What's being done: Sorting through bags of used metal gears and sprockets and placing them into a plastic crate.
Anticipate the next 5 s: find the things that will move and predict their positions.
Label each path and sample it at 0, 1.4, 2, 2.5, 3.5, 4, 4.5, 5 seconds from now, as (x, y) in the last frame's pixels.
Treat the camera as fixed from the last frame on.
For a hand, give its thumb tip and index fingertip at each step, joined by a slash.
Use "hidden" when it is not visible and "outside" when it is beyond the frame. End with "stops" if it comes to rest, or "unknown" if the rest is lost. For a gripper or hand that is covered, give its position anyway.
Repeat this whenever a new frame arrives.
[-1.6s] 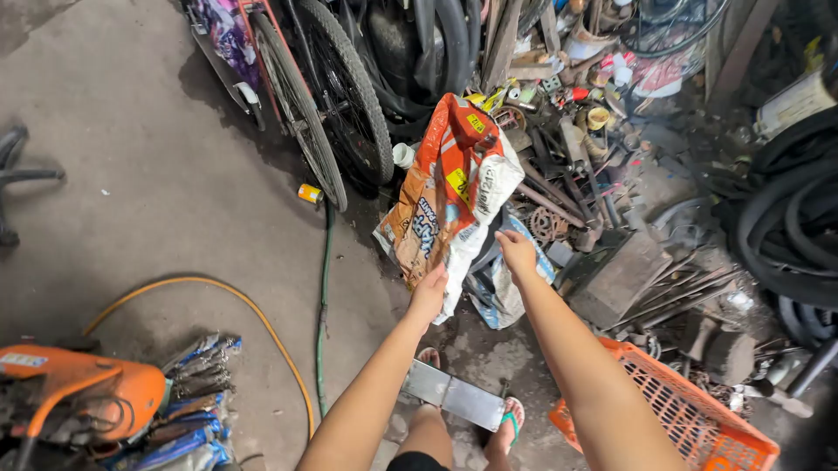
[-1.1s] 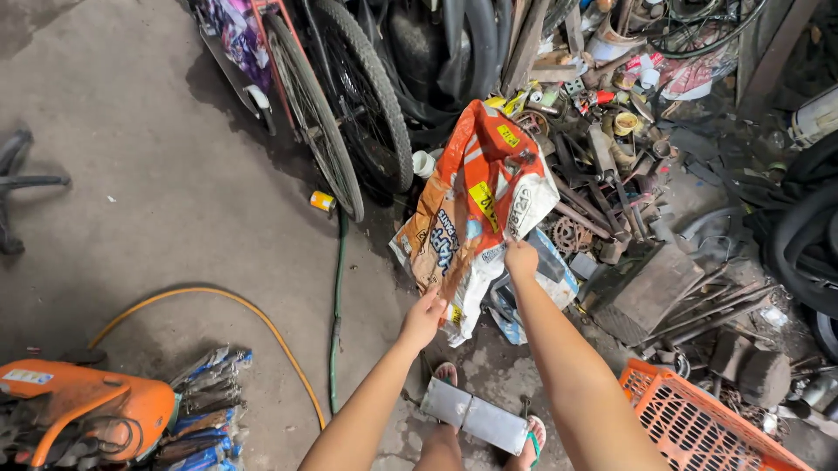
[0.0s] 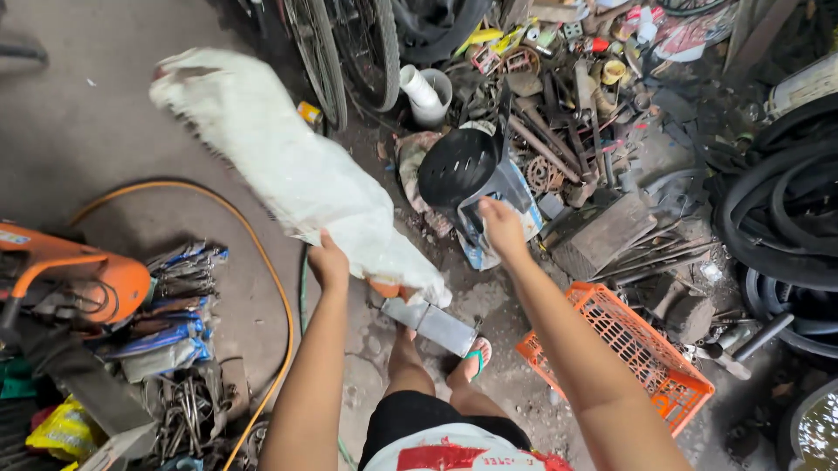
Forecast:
orange and white Happy diaper sack: (295, 170) (350, 182) (359, 183) stops
broken black plastic chair: (461, 164) (474, 161) (497, 166) (545, 182) (267, 137) (188, 59) (245, 45) (260, 60)
left hand: (326, 229)/(333, 249) (335, 180)/(335, 185) (409, 185)/(411, 188) (468, 229)/(472, 230) (346, 186)/(355, 189) (257, 124)/(257, 120) (268, 111)/(278, 114) (274, 105)/(286, 112)
right hand: (482, 205)/(480, 202) (516, 116)/(534, 109) (560, 164)/(569, 158) (634, 198)/(634, 210) (359, 197)/(365, 186) (259, 134)/(263, 129) (261, 106)/(273, 97) (317, 122)/(330, 114)

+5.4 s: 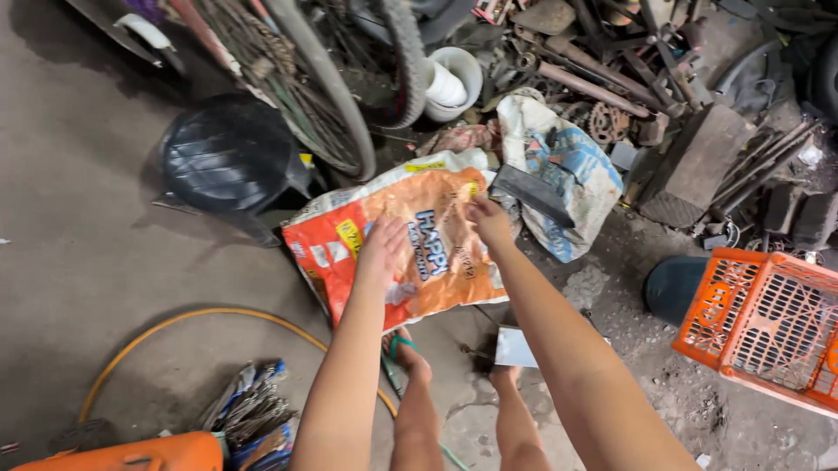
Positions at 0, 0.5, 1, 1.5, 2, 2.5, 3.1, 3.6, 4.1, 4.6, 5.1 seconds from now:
broken black plastic chair: (230, 157) (230, 157) (230, 157) (230, 157) (219, 173) (262, 168) (229, 175) stops
long black plastic chair leg piece: (533, 195) (533, 195) (526, 204) (466, 233) (325, 190) (267, 210) (227, 205) stops
left hand: (380, 222)/(387, 215) (474, 242)/(479, 233) (479, 259)/(479, 251) (427, 248)/(429, 245) (276, 216)/(281, 213) (301, 262)/(298, 260) (318, 261)/(313, 262) (474, 263)/(469, 253) (541, 233)/(522, 221) (497, 193)/(483, 180) (527, 175)/(510, 165)
right hand: (470, 208)/(471, 197) (558, 238)/(567, 230) (550, 238)/(556, 232) (505, 269)/(498, 264) (367, 218)/(363, 213) (311, 199)/(312, 200) (425, 231)/(422, 224) (605, 254)/(590, 247) (653, 248)/(635, 241) (592, 219)/(577, 213) (625, 191)/(611, 188)

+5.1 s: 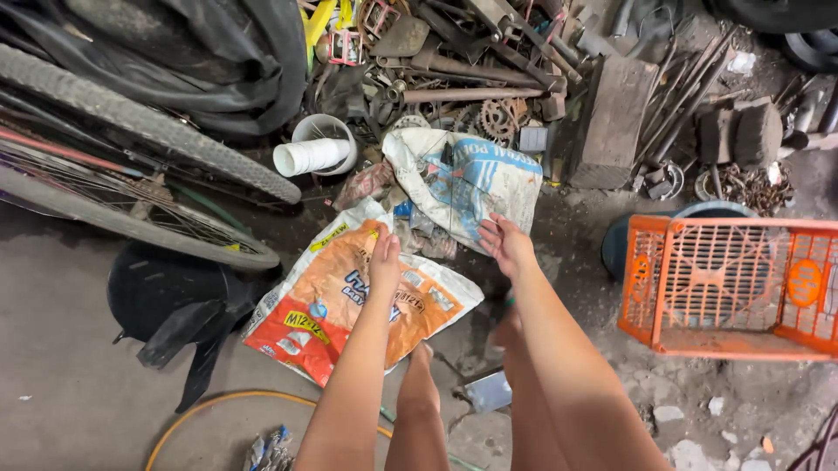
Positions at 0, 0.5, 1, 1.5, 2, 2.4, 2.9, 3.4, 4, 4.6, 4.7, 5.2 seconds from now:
blue and white cement sack: (465, 183) (465, 183) (465, 183) (465, 183) (495, 206) (493, 207) (495, 210) (497, 206) (501, 214) (499, 211) (501, 213) (504, 205)
left hand: (395, 242)/(386, 230) (451, 230)/(433, 223) (476, 208)/(460, 194) (452, 202)/(436, 191) (494, 215)/(477, 213) (428, 211)/(429, 210) (474, 212)/(459, 190) (470, 230)/(460, 219) (471, 239)/(463, 227) (510, 243)/(517, 236) (520, 237)/(522, 234) (521, 229)/(501, 207)
right hand: (501, 220)/(490, 218) (549, 191)/(535, 191) (517, 182)/(514, 180) (507, 196)/(512, 182) (517, 192)/(519, 180) (527, 190)/(527, 178) (524, 189)/(534, 178) (471, 213)/(461, 206) (471, 198)/(475, 175) (516, 168)/(532, 153) (498, 178)/(516, 158) (546, 181)/(548, 176)

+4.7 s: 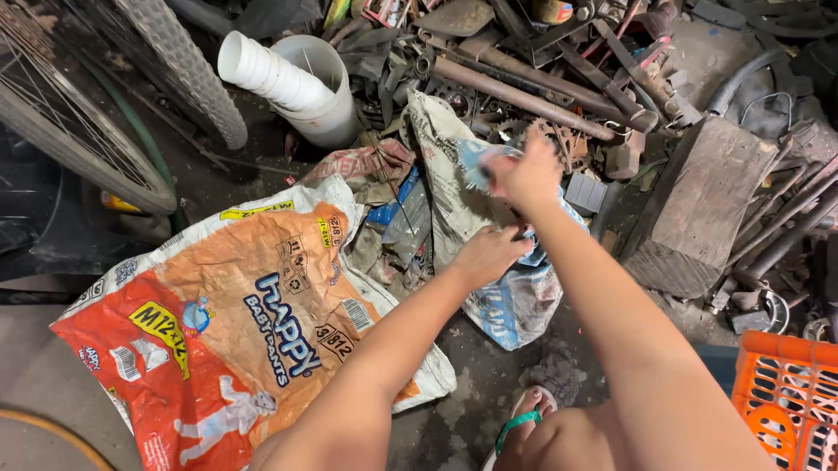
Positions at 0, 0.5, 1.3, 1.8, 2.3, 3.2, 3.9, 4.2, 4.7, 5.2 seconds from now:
blue and white cement sack: (495, 222) (499, 218) (571, 206) (531, 239) (528, 242) (560, 243) (523, 238) (520, 239) (516, 234) (533, 243)
grey plastic packet of spokes: (410, 220) (410, 220) (410, 220) (410, 220) (410, 220) (410, 220) (443, 170) (419, 183) (446, 151) (536, 206)
left hand: (518, 252)/(523, 247) (523, 241)/(499, 201) (636, 258)/(621, 261) (604, 301)/(586, 290) (574, 325)/(550, 296) (406, 225)/(400, 213) (417, 207)/(411, 212) (404, 217)/(397, 211) (403, 159)/(389, 154) (531, 213)/(523, 217)
right hand: (506, 151)/(538, 130) (570, 187)/(573, 183) (672, 160)/(666, 158) (604, 194)/(605, 193) (544, 240)/(542, 210) (628, 182)/(637, 145) (585, 207)/(581, 154) (583, 213)/(580, 158) (579, 217)/(563, 175) (585, 218)/(568, 180)

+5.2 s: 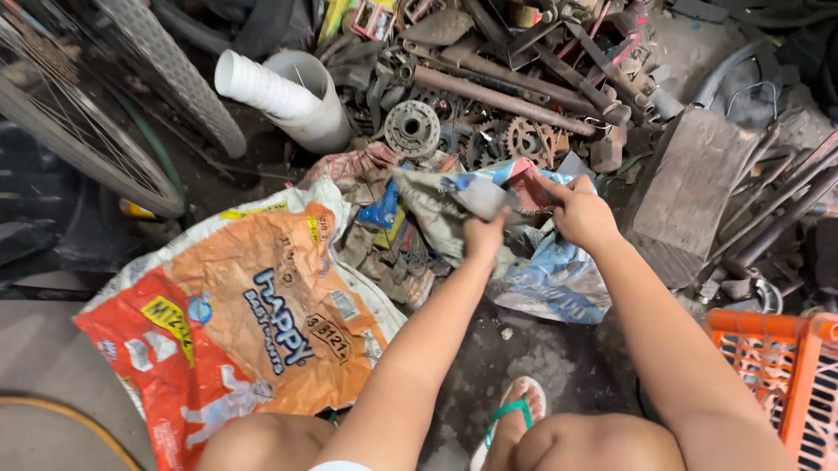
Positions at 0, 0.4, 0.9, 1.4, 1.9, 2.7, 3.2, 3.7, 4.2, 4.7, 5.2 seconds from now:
blue and white cement sack: (517, 238) (511, 237) (541, 243) (526, 238) (512, 229) (512, 228) (500, 228) (508, 247) (549, 249) (557, 241) (559, 232)
grey plastic packet of spokes: (477, 196) (518, 213) hidden hidden hidden hidden hidden hidden hidden hidden hidden
dark bundle of metal spokes: hidden hidden (414, 227) (414, 227) (410, 197) (473, 197) hidden hidden hidden hidden hidden
left hand: (508, 209)/(502, 213) (552, 219)/(539, 238) (490, 293)/(484, 287) (419, 218)/(413, 213) (411, 214)/(410, 212) (441, 227)/(450, 208) (526, 257)/(527, 254) (468, 281)/(463, 270) (491, 241)/(464, 212) (457, 245)/(451, 227) (440, 228)/(435, 227)
right hand: (556, 210)/(537, 175) (569, 204)/(547, 184) (617, 179)/(620, 170) (603, 188)/(594, 166) (572, 187)/(567, 160) (530, 276)/(524, 284) (519, 299)/(508, 303) (505, 252)/(514, 204) (576, 237)/(600, 196) (603, 230)/(628, 196) (605, 217)/(628, 186)

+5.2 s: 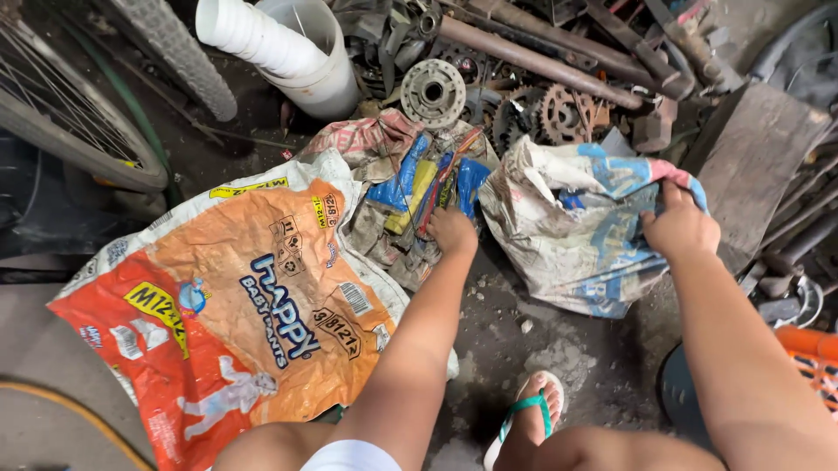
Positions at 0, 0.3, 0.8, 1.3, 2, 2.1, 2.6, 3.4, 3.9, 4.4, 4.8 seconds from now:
blue and white cement sack: (587, 225) (577, 231) (562, 225) (559, 218) (552, 225) (547, 221) (535, 226) (526, 214) stops
blue plastic packet of spokes: (470, 186) (459, 205) (480, 212) (513, 251) (533, 211) (535, 207) (533, 216) stops
blue plastic packet of spokes: (399, 177) (399, 177) (399, 177) (399, 177) (399, 177) (399, 177) (399, 177) (399, 177) (383, 165) (388, 165) (378, 186)
crumpled beige sack with red print: (395, 190) (395, 190) (395, 190) (395, 190) (395, 190) (395, 190) (395, 190) (395, 190) (326, 187) (332, 194) (330, 195)
left hand: (456, 215)/(450, 213) (448, 214)/(441, 220) (432, 217)/(424, 198) (480, 249)/(471, 228) (561, 221)/(573, 218) (569, 227)/(574, 223) (408, 254)/(407, 239) (290, 223)/(292, 220) (347, 218)/(344, 196) (363, 196)/(370, 194) (342, 198)/(344, 194)
right hand: (644, 213)/(671, 180) (615, 239)/(644, 192) (561, 291)/(544, 282) (584, 230)/(583, 226) (605, 232)/(595, 196) (599, 229)/(592, 192) (580, 206)/(582, 175) (375, 216)/(375, 197) (362, 204)/(365, 199) (363, 197)/(369, 190) (387, 173)/(402, 174)

